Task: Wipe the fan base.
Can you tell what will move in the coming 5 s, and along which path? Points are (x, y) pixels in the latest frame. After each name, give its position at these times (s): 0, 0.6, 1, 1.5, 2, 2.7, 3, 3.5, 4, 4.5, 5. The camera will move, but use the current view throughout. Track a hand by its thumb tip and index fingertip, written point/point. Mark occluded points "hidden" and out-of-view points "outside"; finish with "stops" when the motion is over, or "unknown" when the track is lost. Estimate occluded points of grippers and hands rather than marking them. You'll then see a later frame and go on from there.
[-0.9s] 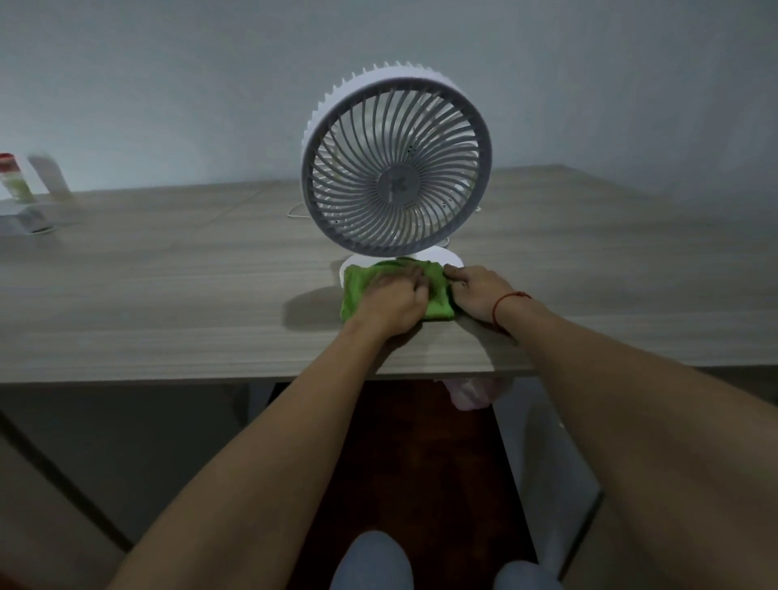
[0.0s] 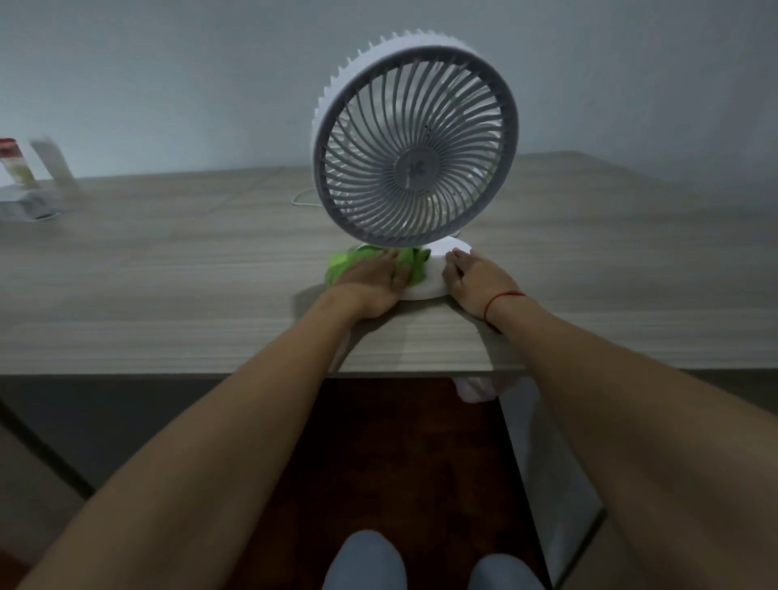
green cleaning cloth: (377, 265) (388, 282) (344, 263) (391, 275) (348, 265) (374, 260) (403, 267) (423, 275) (423, 276) (451, 261) (435, 279)
left hand: (407, 264)/(402, 254) (419, 286)/(420, 265) (378, 255)/(373, 254) (424, 274)/(420, 261) (384, 252)/(373, 245) (379, 251)/(375, 253) (433, 266)/(427, 262) (362, 251)/(362, 239) (367, 262)/(366, 255) stops
right hand: (450, 266)/(451, 261) (449, 265)/(451, 257) (448, 263)/(451, 259) (450, 265)/(453, 251) (448, 263)/(452, 255) (431, 285)/(454, 285) (452, 258)/(453, 262) (464, 250)/(464, 268) (400, 268)/(408, 257) (407, 242)/(428, 254) (411, 274)/(410, 264)

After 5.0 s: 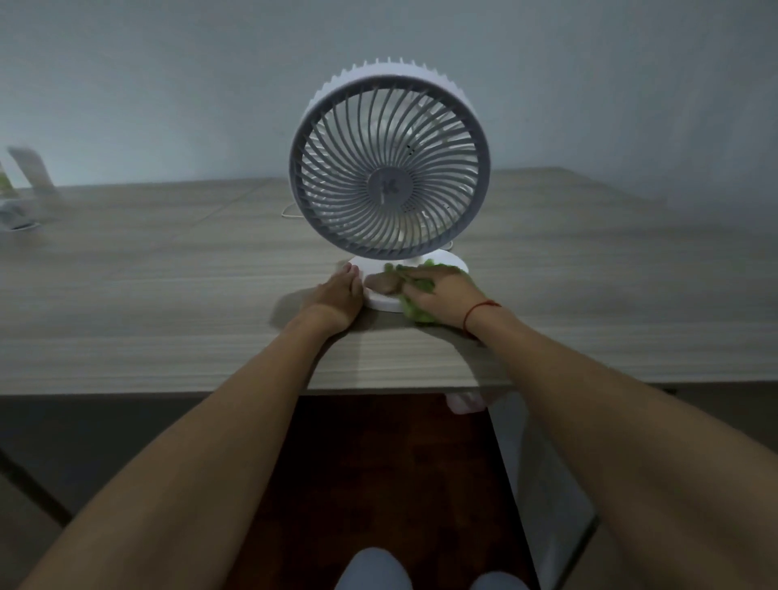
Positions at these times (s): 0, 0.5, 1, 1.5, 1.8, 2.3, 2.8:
green cleaning cloth: (425, 293) (435, 284) (411, 300) (400, 306) (384, 318) (206, 332) (208, 327)
left hand: (358, 278)/(354, 265) (351, 272)/(350, 269) (392, 270)/(365, 281) (360, 293)/(344, 289) (377, 299)/(349, 302) (185, 293)/(157, 271) (191, 304)/(193, 291)
right hand: (401, 288)/(400, 278) (383, 271)/(392, 276) (443, 281)/(462, 291) (425, 296)/(438, 301) (401, 310)/(413, 309) (227, 307)/(235, 271) (208, 313)/(218, 308)

